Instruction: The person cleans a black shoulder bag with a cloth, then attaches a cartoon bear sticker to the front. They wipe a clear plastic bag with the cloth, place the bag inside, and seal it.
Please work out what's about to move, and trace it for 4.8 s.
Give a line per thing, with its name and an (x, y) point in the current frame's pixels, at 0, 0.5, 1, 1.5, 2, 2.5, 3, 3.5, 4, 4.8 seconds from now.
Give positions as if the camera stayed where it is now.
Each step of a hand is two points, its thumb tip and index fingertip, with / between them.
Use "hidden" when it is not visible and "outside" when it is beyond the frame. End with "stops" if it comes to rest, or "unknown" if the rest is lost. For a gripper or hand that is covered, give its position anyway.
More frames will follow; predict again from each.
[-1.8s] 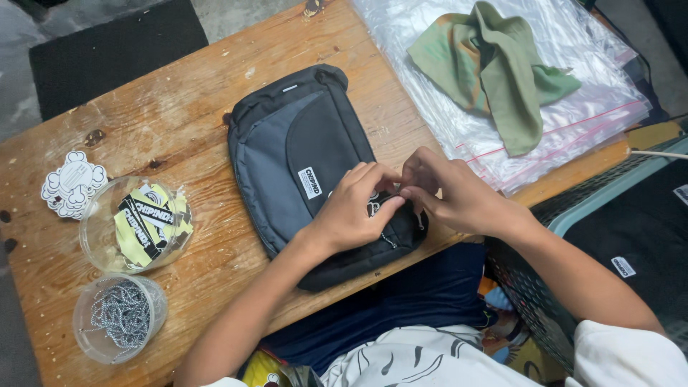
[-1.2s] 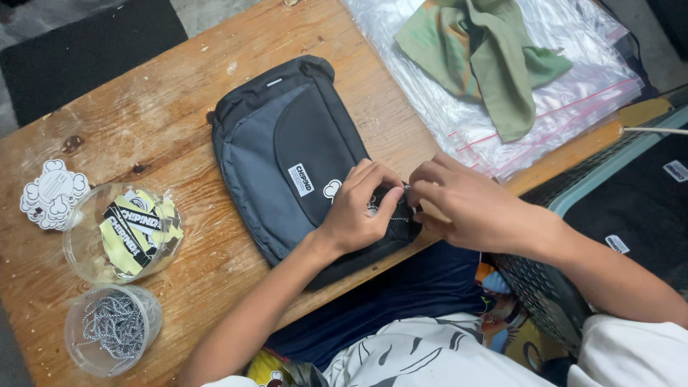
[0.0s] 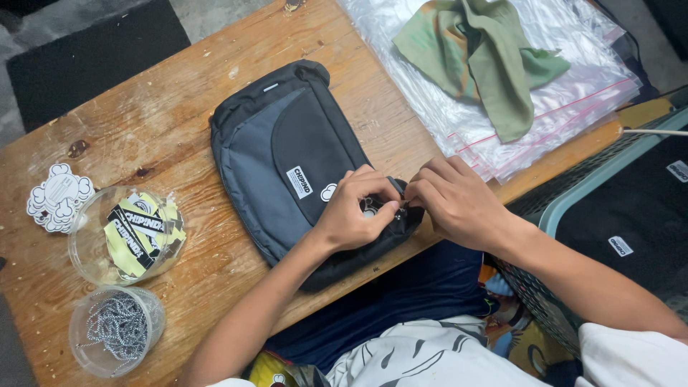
left hand: (398, 206)/(399, 207) (401, 202)/(395, 204) (399, 203)/(406, 200) (402, 204)/(402, 201) (390, 209)/(400, 200) (378, 205)/(397, 204) (355, 176)/(388, 151) (362, 182)/(379, 149) (380, 197)/(385, 187) (393, 192)/(393, 189)
right hand: (412, 193)/(414, 198) (411, 193)/(414, 196) (408, 193)/(404, 194) (411, 198)/(417, 193) (416, 209)/(420, 211) (422, 204)/(425, 210) (386, 210)/(383, 192) (375, 206)/(372, 194) (396, 195)/(392, 190) (390, 200)/(415, 182)

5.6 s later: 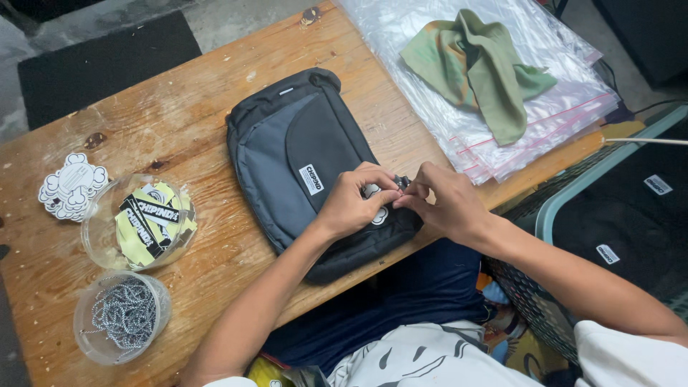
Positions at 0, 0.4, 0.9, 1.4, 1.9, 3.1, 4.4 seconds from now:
right hand: (395, 199)/(415, 195) (401, 202)/(404, 199) (407, 185)/(406, 182) (404, 188)/(398, 182) (404, 190)/(397, 186) (394, 197)/(405, 197) (400, 189)/(404, 201)

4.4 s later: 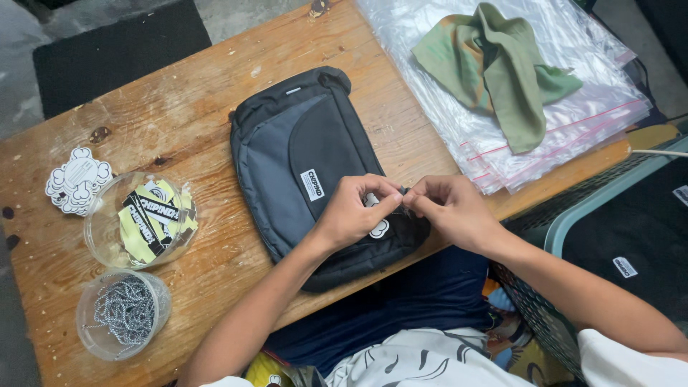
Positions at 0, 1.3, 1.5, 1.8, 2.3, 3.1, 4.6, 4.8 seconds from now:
black and grey shoulder bag: (320, 176) (317, 177) (318, 178) (319, 178) (318, 178) (318, 178) outside (604, 312)
cartoon bear tag with ball chain: (373, 213) (383, 215) (384, 212) (382, 214) (387, 215) (556, 278) stops
left hand: (398, 198)/(400, 199) (394, 197)/(393, 199) (393, 199)/(392, 203) (397, 202)/(395, 202) (394, 198)/(390, 204) (375, 216)/(384, 210) (657, 254)/(645, 233) (552, 269)/(557, 246)
right hand: (406, 198)/(410, 210) (395, 205)/(403, 203) (405, 197)/(409, 198) (405, 203)/(404, 201) (405, 200)/(402, 199) (404, 185)/(409, 173) outside (646, 355)/(655, 368)

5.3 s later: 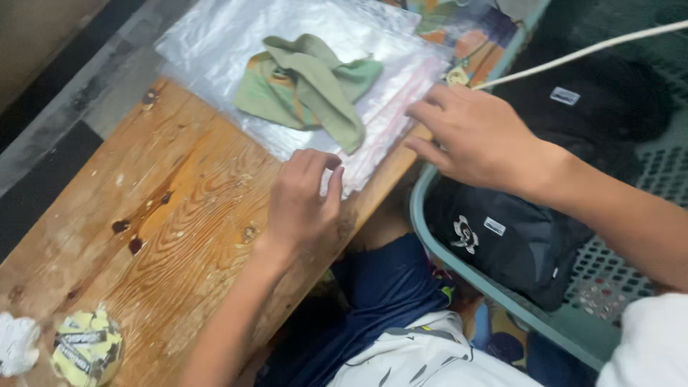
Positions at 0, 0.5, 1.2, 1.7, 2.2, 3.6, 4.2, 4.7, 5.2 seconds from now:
green cloth: (306, 90) (313, 76) (188, 214) (210, 266) (222, 312) (152, 186) (162, 256) (220, 160) (253, 227)
clear plastic zip bag: (301, 81) (289, 82) (191, 223) (194, 244) (176, 262) (197, 231) (186, 234) (201, 229) (186, 238)
left hand: (339, 170)/(337, 169) (314, 142)/(309, 139) (213, 287)/(210, 280) (126, 285)/(131, 250) (125, 315)/(122, 255) (231, 324)/(161, 269) (217, 313)/(180, 274) (215, 311)/(173, 268) (206, 311)/(173, 267)
right hand: (409, 144)/(412, 114) (314, 63)/(313, 63) (173, 209)/(174, 197) (193, 273)/(168, 272) (226, 309)/(191, 321) (158, 191)/(129, 183) (162, 262)/(127, 262) (227, 168)/(190, 156) (259, 230)/(222, 227)

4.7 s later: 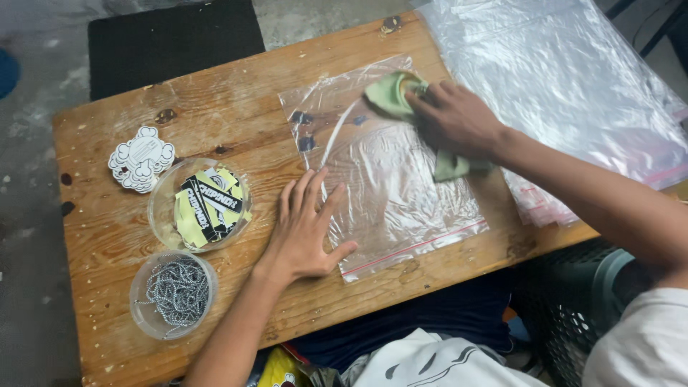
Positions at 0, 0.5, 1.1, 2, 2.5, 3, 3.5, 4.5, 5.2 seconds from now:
green cloth: (421, 116) (420, 194) (349, 276) (367, 225) (409, 88) (376, 204) (356, 264) (444, 255) (590, 81)
clear plastic zip bag: (382, 167) (376, 166) (375, 164) (373, 163) (383, 169) (372, 163) (367, 161) (374, 158) (395, 162)
left hand: (358, 247)/(342, 185) (355, 242)/(343, 184) (318, 213)/(306, 151) (357, 259)/(312, 162) (357, 256)/(324, 168) (320, 219)/(313, 158) (338, 241)/(313, 163) (338, 217)/(344, 201) (294, 136)/(309, 147)
right hand: (423, 128)/(404, 97) (425, 200)/(401, 177) (348, 285)/(330, 275) (336, 229)/(323, 213) (406, 92)/(389, 71) (372, 210)/(353, 190) (341, 273)/(332, 261) (443, 254)/(419, 241) (603, 36)/(595, 36)

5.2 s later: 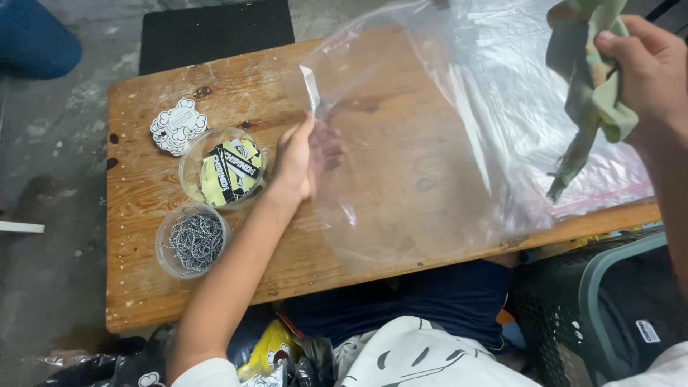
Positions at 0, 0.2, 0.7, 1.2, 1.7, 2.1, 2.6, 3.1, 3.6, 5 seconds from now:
green cloth: (589, 81) (563, 91) (457, 149) (363, 240) (362, 175) (323, 152) (418, 79) (425, 244) (374, 202) (437, 132)
clear plastic zip bag: (403, 145) (401, 150) (390, 166) (387, 163) (389, 161) (388, 161) (391, 165) (386, 157) (385, 160) (388, 167)
left hand: (314, 114)/(327, 125) (320, 127)/(332, 140) (332, 152)/(322, 136) (310, 164)/(317, 131) (356, 221)/(322, 146) (355, 219)/(323, 148) (355, 224)/(344, 160) (357, 223)/(344, 161) (326, 193)/(332, 150) (350, 214)/(340, 169)
right hand: (602, 39)/(594, 39) (571, 64)/(567, 73) (454, 127)/(441, 118) (343, 252)/(339, 240) (329, 171)/(322, 161) (327, 160)/(312, 138) (418, 78)/(409, 62) (429, 248)/(416, 235) (366, 203)/(352, 184) (438, 139)/(427, 117)

